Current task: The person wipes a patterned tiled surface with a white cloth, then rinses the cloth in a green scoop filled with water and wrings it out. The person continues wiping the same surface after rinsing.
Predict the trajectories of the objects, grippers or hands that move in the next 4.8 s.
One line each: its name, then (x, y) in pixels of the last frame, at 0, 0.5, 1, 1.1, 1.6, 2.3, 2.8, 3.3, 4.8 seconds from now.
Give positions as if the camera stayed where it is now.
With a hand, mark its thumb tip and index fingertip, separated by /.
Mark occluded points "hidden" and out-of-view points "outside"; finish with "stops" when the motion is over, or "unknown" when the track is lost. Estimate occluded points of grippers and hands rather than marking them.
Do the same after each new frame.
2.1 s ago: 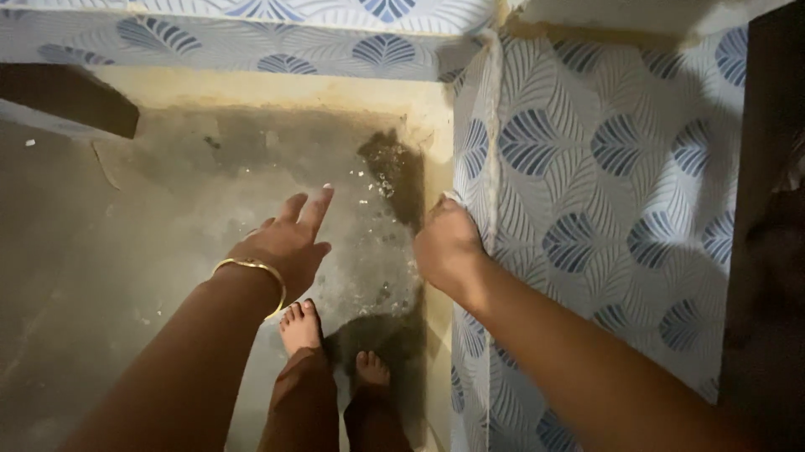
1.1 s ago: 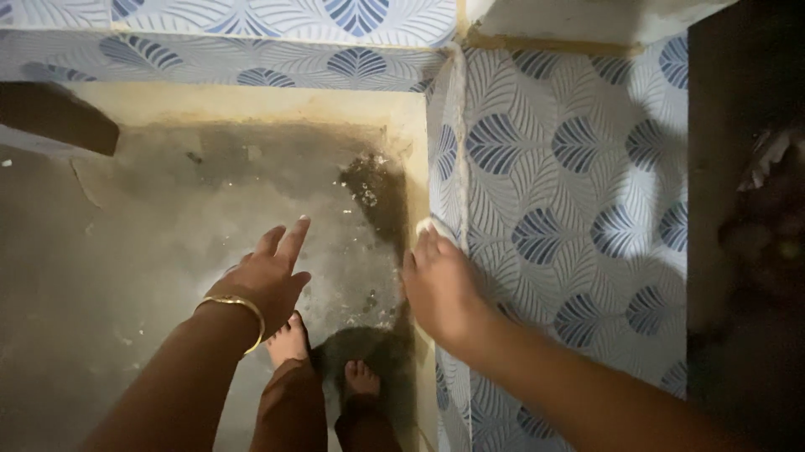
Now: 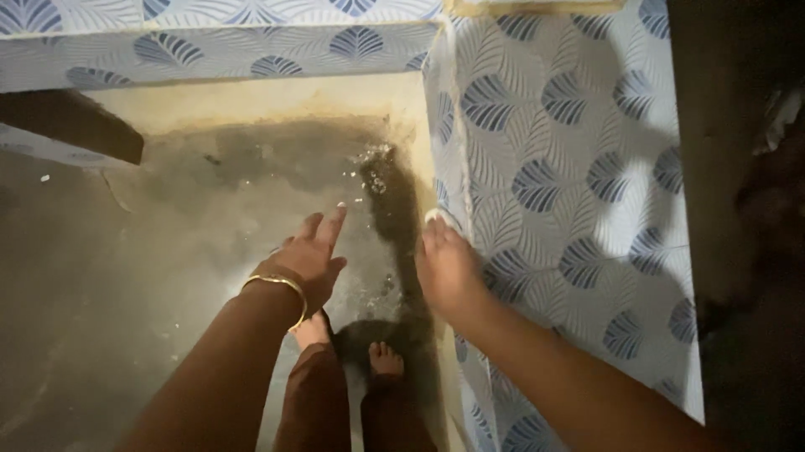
white cloth: (439, 221) (479, 262) (459, 250) (462, 257) (446, 250) (446, 230) (443, 232) (433, 225) (423, 192)
left hand: (339, 263)/(339, 208) (335, 271)/(332, 217) (341, 270)/(341, 217) (346, 274)/(343, 221) (408, 260)/(404, 213) (443, 282)/(450, 225) (425, 260)/(437, 215) (416, 247)/(432, 191) (400, 217)/(416, 169)
right hand: (422, 253)/(429, 222) (459, 308)/(451, 270) (442, 304)/(435, 265) (446, 309)/(433, 269) (441, 304)/(421, 270) (437, 279)/(435, 237) (422, 274)/(432, 229) (414, 251)/(433, 208) (428, 204)/(416, 181)

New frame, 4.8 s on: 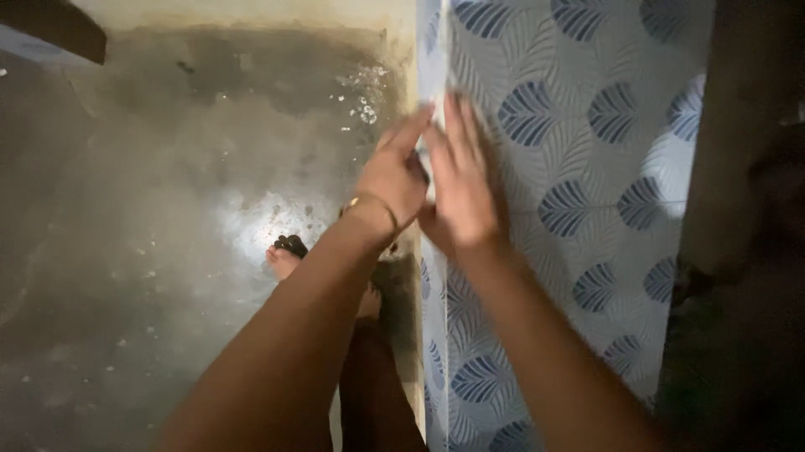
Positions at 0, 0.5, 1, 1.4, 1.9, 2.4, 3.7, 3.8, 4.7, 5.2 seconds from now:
white cloth: (438, 136) (420, 123) (409, 109) (423, 140) (422, 170) (425, 182) (442, 231) (447, 229) (434, 295) (436, 264)
left hand: (409, 161)/(433, 107) (397, 172)/(394, 106) (381, 179)/(375, 111) (367, 197)/(367, 138) (357, 229)/(353, 171) (347, 267)/(341, 209) (326, 299)/(337, 248) (323, 300)/(333, 253) (322, 319)/(333, 272) (317, 319)/(333, 274)
right hand: (441, 150)/(431, 122) (433, 156)/(420, 105) (405, 142)/(424, 69) (430, 168)/(444, 103) (432, 201)/(431, 147) (399, 238)/(402, 198) (425, 279)/(420, 249) (425, 276)/(423, 246) (415, 347)/(413, 309) (418, 302)/(420, 283)

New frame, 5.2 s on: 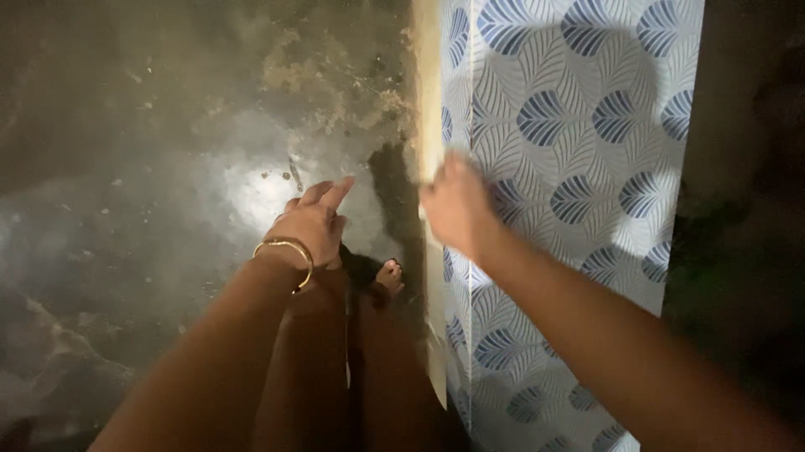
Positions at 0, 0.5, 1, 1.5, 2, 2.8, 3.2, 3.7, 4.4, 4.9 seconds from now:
white cloth: (448, 163) (441, 199) (414, 126) (622, 132) (459, 105) (431, 36) (445, 109) (438, 161) (433, 71) (432, 31)
left hand: (337, 224)/(347, 181) (336, 224)/(343, 182) (338, 223)/(346, 180) (341, 215)/(355, 167) (350, 200)/(362, 151) (361, 192)/(370, 131) (344, 189)/(350, 130) (340, 184)/(343, 122) stops
right hand: (433, 203)/(434, 186) (431, 246)/(427, 216) (440, 154)/(409, 139) (609, 162)/(634, 106) (442, 144)/(442, 93) (413, 79)/(406, 8) (433, 148)/(422, 89) (430, 202)/(416, 153) (420, 115)/(404, 56) (428, 74)/(410, 7)

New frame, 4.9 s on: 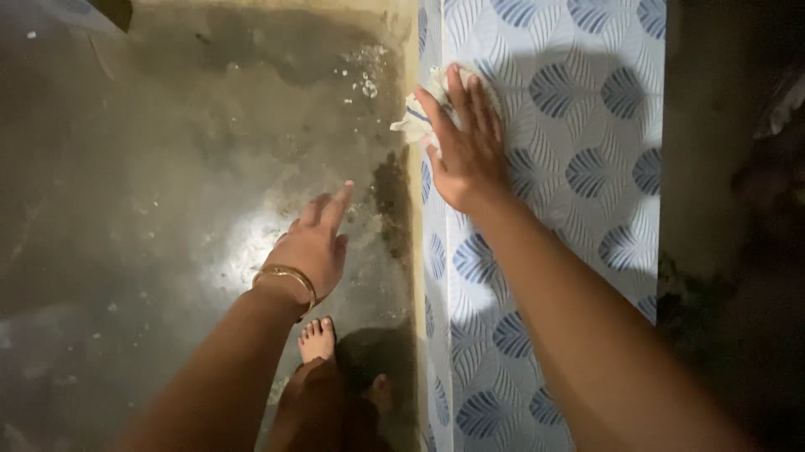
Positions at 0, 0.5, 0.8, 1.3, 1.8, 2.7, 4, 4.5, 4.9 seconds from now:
white cloth: (438, 110) (449, 158) (526, 154) (512, 216) (643, 231) (632, 178) (580, 84) (623, 106) (531, 86)
left hand: (339, 240)/(345, 184) (342, 239)/(355, 182) (348, 233)/(360, 177) (352, 228)/(366, 172) (358, 223)/(372, 165) (426, 207)/(436, 143) (411, 197)/(411, 141) stops
right hand: (432, 145)/(419, 90) (447, 199)/(445, 141) (522, 172)/(544, 131) (511, 237)/(531, 194) (623, 238)/(659, 202) (606, 197)/(621, 159) (566, 110)/(576, 57) (571, 132)/(596, 108) (504, 107)/(511, 91)

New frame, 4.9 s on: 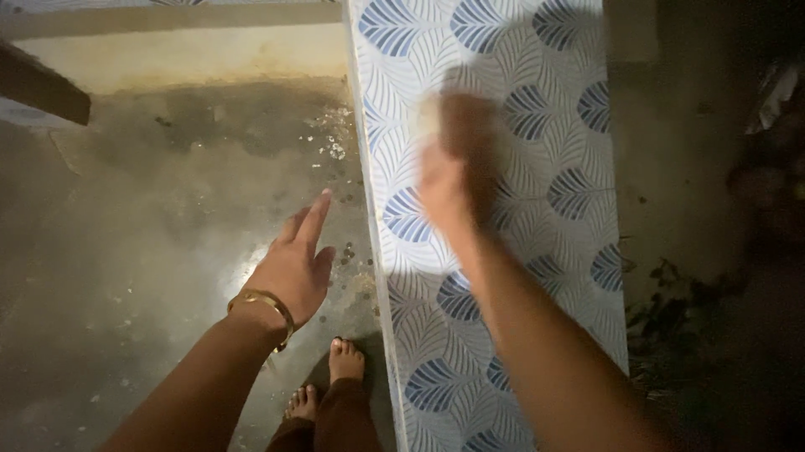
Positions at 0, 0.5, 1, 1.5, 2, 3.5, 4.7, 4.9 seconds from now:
white cloth: (453, 123) (561, 104) (555, 87) (446, 208) (448, 205) (457, 307) (342, 395) (323, 415)
left hand: (328, 254)/(325, 189) (330, 251)/(333, 182) (316, 253)/(314, 184) (320, 260)/(320, 195) (326, 269)/(328, 203) (331, 299)/(336, 241) outside/(193, 421) outside
right hand: (429, 147)/(435, 130) (551, 113)/(591, 87) (542, 100)/(553, 64) (431, 236)/(424, 209) (420, 226)/(438, 192) (437, 335)/(442, 308) (351, 399)/(345, 350) (342, 409)/(322, 383)

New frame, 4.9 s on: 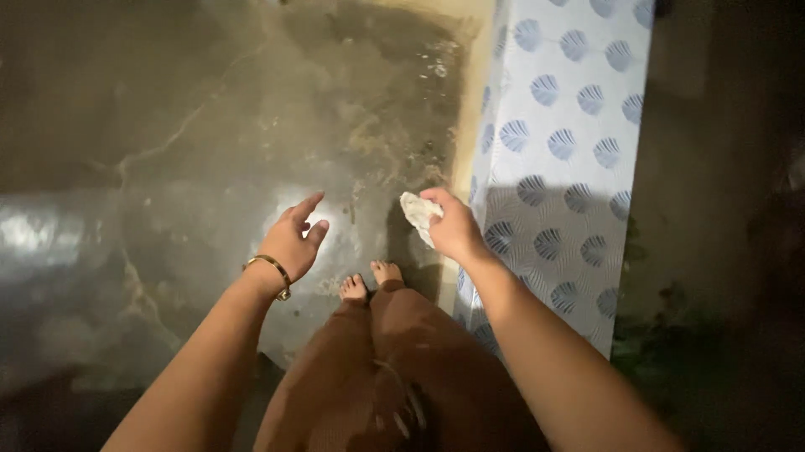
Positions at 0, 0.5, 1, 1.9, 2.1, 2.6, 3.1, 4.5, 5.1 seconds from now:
white cloth: (420, 215) (346, 249) (282, 304) outside outside outside outside outside outside
left hand: (324, 224)/(319, 193) (263, 294)/(249, 264) (210, 374)/(188, 345) outside outside outside outside outside outside
right hand: (434, 214)/(425, 192) (355, 243)/(339, 224) (288, 294)/(266, 279) outside outside outside outside outside outside

